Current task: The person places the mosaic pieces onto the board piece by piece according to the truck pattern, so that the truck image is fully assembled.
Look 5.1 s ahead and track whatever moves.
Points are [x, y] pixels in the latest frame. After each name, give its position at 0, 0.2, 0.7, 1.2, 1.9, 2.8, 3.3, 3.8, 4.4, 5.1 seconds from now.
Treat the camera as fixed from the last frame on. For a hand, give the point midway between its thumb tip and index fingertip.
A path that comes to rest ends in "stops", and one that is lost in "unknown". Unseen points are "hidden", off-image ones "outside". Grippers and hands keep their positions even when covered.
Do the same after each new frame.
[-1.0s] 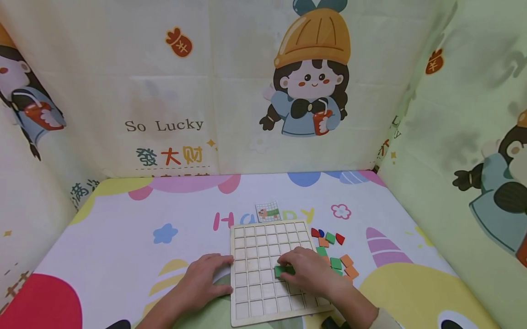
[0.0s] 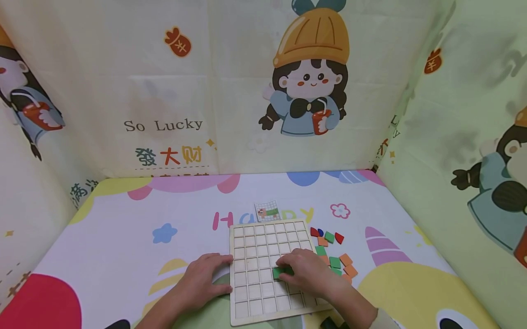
right hand: [277, 276] [277, 276] [277, 275] [276, 275] [277, 275] [277, 275] [278, 274] [277, 272] [277, 273] [299, 262]

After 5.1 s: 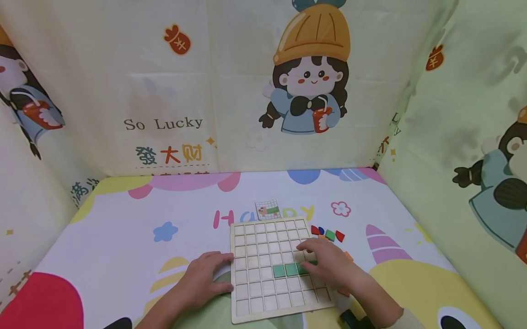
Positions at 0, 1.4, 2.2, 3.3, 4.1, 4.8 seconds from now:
green square tile: hidden [335, 259] [335, 260] [334, 254] [316, 251] [299, 251]
right hand: [300, 260] [335, 263] [335, 265] [334, 260] [317, 256] [299, 254]

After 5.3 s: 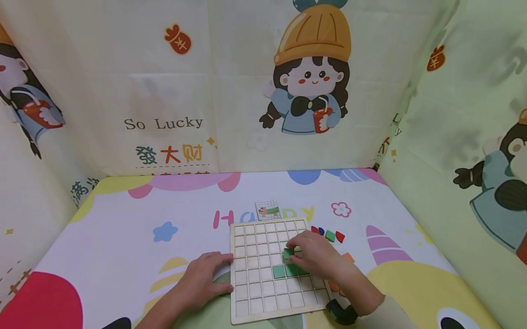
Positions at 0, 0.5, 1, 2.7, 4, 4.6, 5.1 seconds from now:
green square tile: [288, 253] [282, 255] [279, 258] stops
right hand: [288, 257] [282, 259] [278, 260] [274, 261] [273, 262] [282, 253] [301, 250]

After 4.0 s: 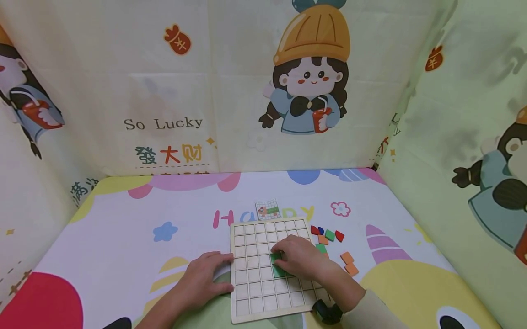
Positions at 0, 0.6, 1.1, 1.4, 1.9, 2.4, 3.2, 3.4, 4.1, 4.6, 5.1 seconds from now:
right hand: [273, 262] [282, 252] [301, 250] [309, 251] [318, 252] [320, 255] [324, 254] stops

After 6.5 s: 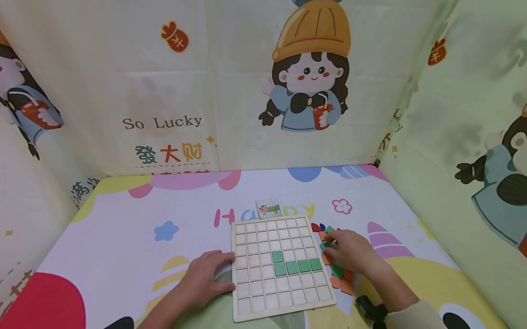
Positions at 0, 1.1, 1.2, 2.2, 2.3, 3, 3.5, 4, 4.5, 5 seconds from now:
green square tile: [324, 247] [324, 246] [325, 246] [320, 247] [318, 248] [300, 249] [294, 253] [291, 254] stops
right hand: [324, 250] [323, 251] [323, 251] [321, 249] [319, 249] [299, 250] [291, 255] stops

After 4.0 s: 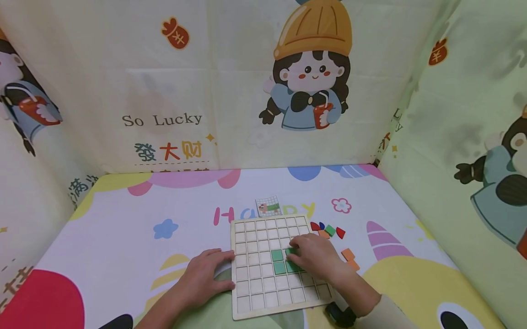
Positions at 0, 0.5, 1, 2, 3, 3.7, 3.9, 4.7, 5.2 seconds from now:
right hand: [289, 256] [291, 255] [289, 256] [291, 254] [328, 255] [340, 267] stops

